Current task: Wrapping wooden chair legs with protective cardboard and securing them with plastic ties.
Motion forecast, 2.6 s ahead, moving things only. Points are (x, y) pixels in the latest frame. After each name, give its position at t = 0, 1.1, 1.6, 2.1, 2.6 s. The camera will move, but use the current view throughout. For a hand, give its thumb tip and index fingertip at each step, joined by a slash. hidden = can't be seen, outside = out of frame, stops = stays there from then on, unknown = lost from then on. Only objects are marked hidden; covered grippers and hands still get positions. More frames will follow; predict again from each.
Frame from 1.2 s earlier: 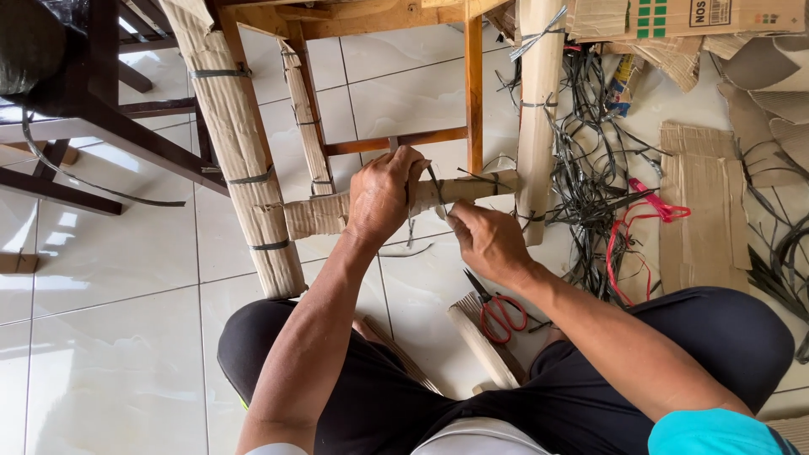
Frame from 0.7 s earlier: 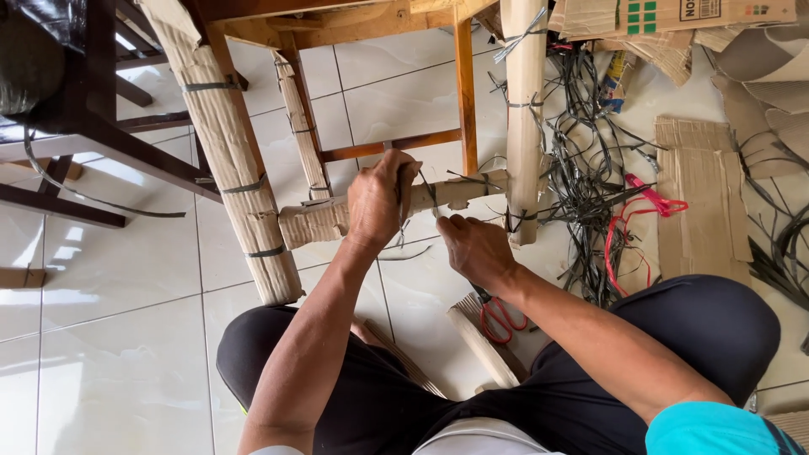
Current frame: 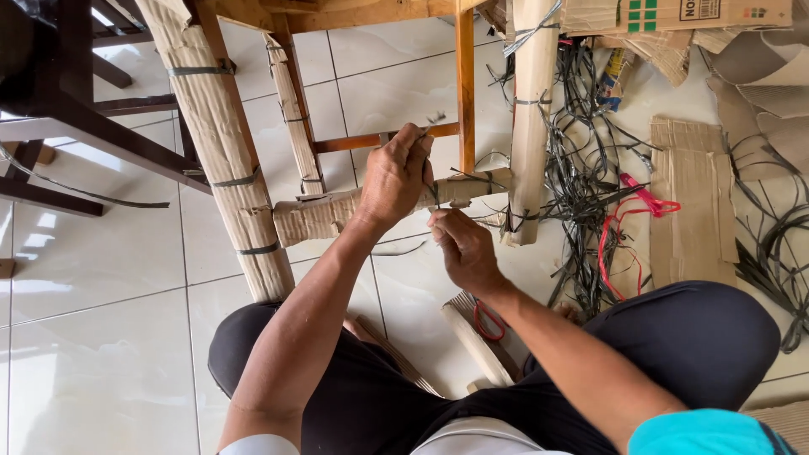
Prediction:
dark gray plastic tie strip: (435, 195) (450, 189) (445, 194) (439, 198) (434, 191)
left hand: (426, 139)/(431, 158) (439, 200)/(444, 184) (438, 201)/(440, 176) (435, 188)/(442, 181) (421, 171)/(420, 173)
right hand: (436, 226)/(431, 233) (454, 197)/(454, 195) (464, 196)/(462, 191) (445, 231)/(439, 233) (443, 234)/(440, 242)

